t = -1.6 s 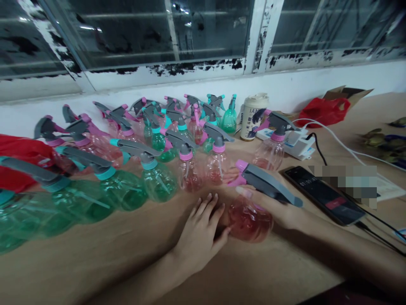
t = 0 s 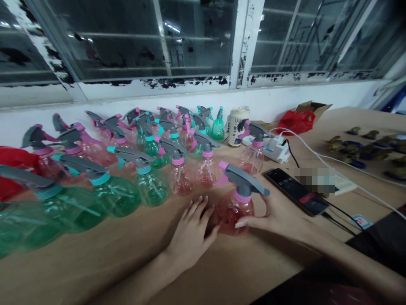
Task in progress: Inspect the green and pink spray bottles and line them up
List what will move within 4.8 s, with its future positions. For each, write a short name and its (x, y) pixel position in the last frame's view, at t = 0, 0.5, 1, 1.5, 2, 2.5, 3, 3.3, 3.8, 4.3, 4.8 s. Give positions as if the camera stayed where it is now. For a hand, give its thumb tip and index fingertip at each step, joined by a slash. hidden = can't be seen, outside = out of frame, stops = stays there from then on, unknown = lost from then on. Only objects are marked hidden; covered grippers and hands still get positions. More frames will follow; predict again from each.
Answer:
pink spray bottle with grey trigger: (239, 203) (246, 187) (239, 165) (233, 158) stops
pink spray bottle with grey trigger: (255, 151) (255, 151) (255, 151) (255, 151) (255, 151) (255, 151) (254, 150) (255, 151) (258, 191) (226, 213) (228, 212)
left hand: (215, 225)/(214, 209) (215, 224)/(213, 206) (215, 223)/(216, 208) (222, 218)/(220, 201) (225, 221)/(220, 202) (224, 220)/(219, 200) (226, 220)/(223, 200) (226, 220)/(224, 200) (231, 235)/(223, 201) (225, 243)/(210, 206) (227, 241)/(214, 206)
right hand: (236, 223)/(232, 185) (240, 206)/(243, 177) (233, 174)/(242, 159) (230, 166)/(236, 153) (229, 164)/(233, 149) (254, 162)/(251, 154) (252, 154)/(254, 146) (255, 153)/(256, 148) (258, 193)/(259, 183) (224, 229)/(225, 196) (210, 206)/(210, 192)

